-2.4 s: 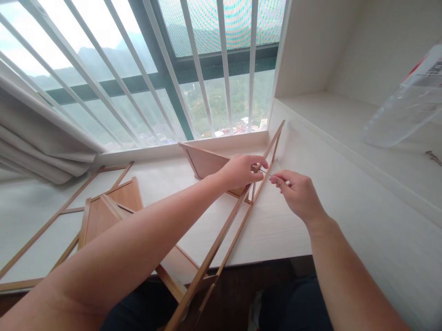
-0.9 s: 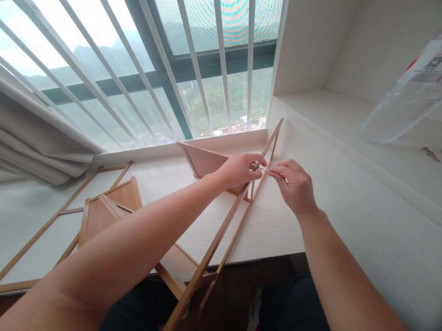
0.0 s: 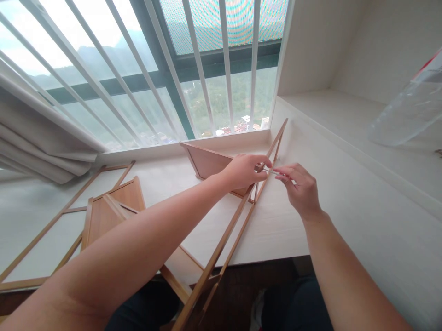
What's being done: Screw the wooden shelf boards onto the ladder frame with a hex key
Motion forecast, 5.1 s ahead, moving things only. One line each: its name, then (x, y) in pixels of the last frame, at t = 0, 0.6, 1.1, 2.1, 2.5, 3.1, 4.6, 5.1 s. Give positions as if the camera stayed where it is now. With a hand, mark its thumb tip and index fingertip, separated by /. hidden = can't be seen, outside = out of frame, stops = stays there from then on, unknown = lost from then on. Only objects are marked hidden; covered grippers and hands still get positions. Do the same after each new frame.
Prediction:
right hand: (278, 175)/(274, 171) (277, 172)/(274, 185) (276, 170)/(275, 186) (277, 175)/(272, 175) (280, 174)/(272, 170) (281, 174)/(272, 170) (278, 175)/(277, 170) (278, 170)/(279, 184)

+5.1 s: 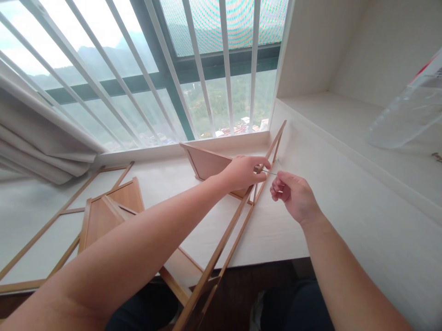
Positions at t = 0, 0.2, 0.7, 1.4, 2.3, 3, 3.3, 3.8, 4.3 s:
right hand: (277, 172)/(278, 185) (277, 172)/(273, 180) (278, 176)/(272, 175) (277, 173)/(278, 183) (275, 175)/(272, 181) (283, 176)/(271, 172) (282, 176)/(272, 172) (277, 177)/(273, 175) (278, 178)/(273, 176)

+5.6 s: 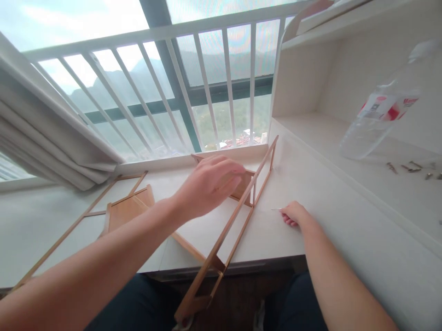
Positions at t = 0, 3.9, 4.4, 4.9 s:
wooden ladder frame with attached shelves: (253, 192) (253, 192) (253, 192) (231, 190)
left hand: (239, 176)/(246, 174) outside unknown

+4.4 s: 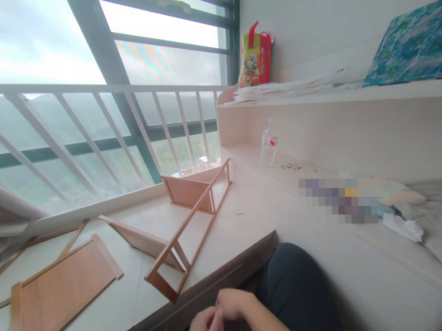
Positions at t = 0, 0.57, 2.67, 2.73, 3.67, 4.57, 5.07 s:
wooden ladder frame with attached shelves: (212, 200) (209, 202) (202, 213) stops
right hand: (211, 317)/(224, 322) (280, 165)/(278, 159) unknown

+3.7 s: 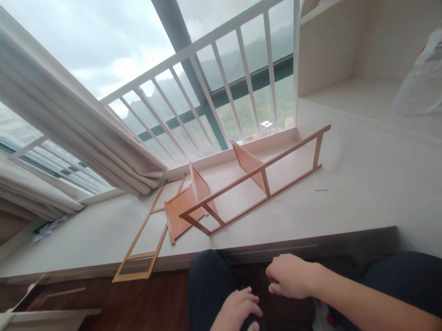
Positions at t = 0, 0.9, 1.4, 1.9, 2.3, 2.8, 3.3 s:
right hand: (274, 289)/(278, 287) (276, 267)/(277, 269) unknown

